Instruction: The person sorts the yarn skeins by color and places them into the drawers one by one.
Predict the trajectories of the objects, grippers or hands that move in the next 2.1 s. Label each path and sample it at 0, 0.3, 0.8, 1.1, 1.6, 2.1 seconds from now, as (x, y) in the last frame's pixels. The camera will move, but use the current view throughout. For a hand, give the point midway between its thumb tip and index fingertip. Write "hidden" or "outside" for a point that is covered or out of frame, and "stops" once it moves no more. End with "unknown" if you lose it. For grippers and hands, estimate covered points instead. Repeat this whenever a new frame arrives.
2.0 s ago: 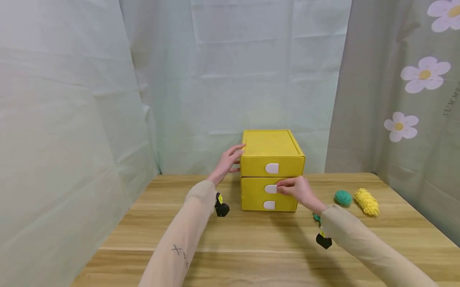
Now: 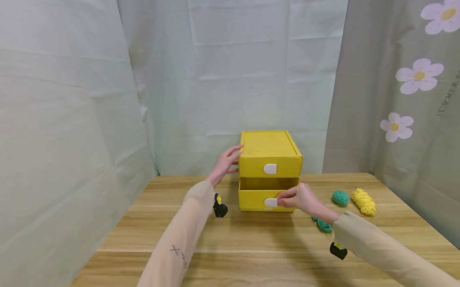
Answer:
right hand: (271, 203) (271, 204) (271, 204) (271, 203) (283, 188) (301, 176)

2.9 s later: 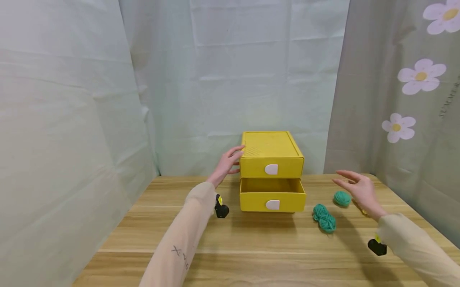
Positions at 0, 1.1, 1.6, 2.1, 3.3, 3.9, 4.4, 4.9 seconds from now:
yellow yarn skein: (363, 209) (363, 209) (363, 209) hidden (363, 193) (345, 188) (334, 185) (323, 182)
right hand: (330, 177) (356, 190) (361, 197) unknown

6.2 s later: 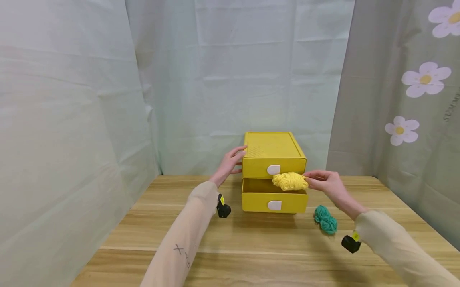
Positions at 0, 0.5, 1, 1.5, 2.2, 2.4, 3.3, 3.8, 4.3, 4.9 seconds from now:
yellow drawer with white tab: (274, 200) (274, 200) (274, 200) (274, 200) (274, 200) (274, 200) (274, 199) (273, 198) (273, 193) (272, 190)
yellow yarn skein: (290, 182) (282, 183) (281, 189) (281, 189) (281, 189) (281, 189) (281, 189) (281, 189) (281, 189) hidden
right hand: (297, 178) (290, 178) (290, 177) (287, 181) (280, 195) (279, 199) (274, 205) (273, 203) (271, 195) (270, 191)

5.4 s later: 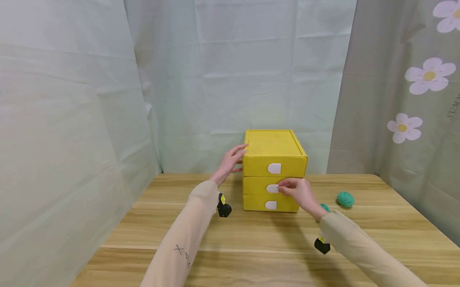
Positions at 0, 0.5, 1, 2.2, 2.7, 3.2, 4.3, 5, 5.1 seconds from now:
yellow drawer with white tab: (271, 203) (271, 203) (271, 203) (271, 204) (271, 207) (271, 211) (273, 217) stops
right hand: (271, 188) (273, 195) (271, 202) (269, 207) (269, 210) (270, 216) (271, 223) stops

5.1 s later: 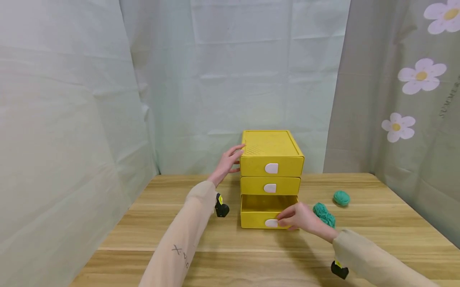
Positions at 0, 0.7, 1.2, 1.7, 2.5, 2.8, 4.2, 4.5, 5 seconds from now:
long teal yarn skein: (324, 216) (324, 216) (324, 216) (324, 216) (324, 217) (324, 217) (301, 201) (288, 199) (273, 197)
right hand: (270, 222) (296, 208) (312, 197) (317, 208) (319, 216) (321, 216) (296, 199) (284, 198) (266, 195)

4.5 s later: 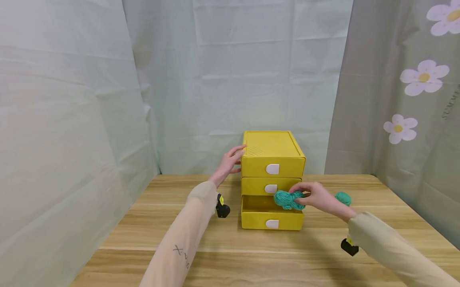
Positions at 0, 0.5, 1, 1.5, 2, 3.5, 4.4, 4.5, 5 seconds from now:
long teal yarn skein: (289, 200) (273, 198) (264, 197) (264, 210) stops
right hand: (284, 198) (267, 196) (257, 196) (254, 195) (260, 194) (315, 178) (339, 186) (340, 188) (339, 192)

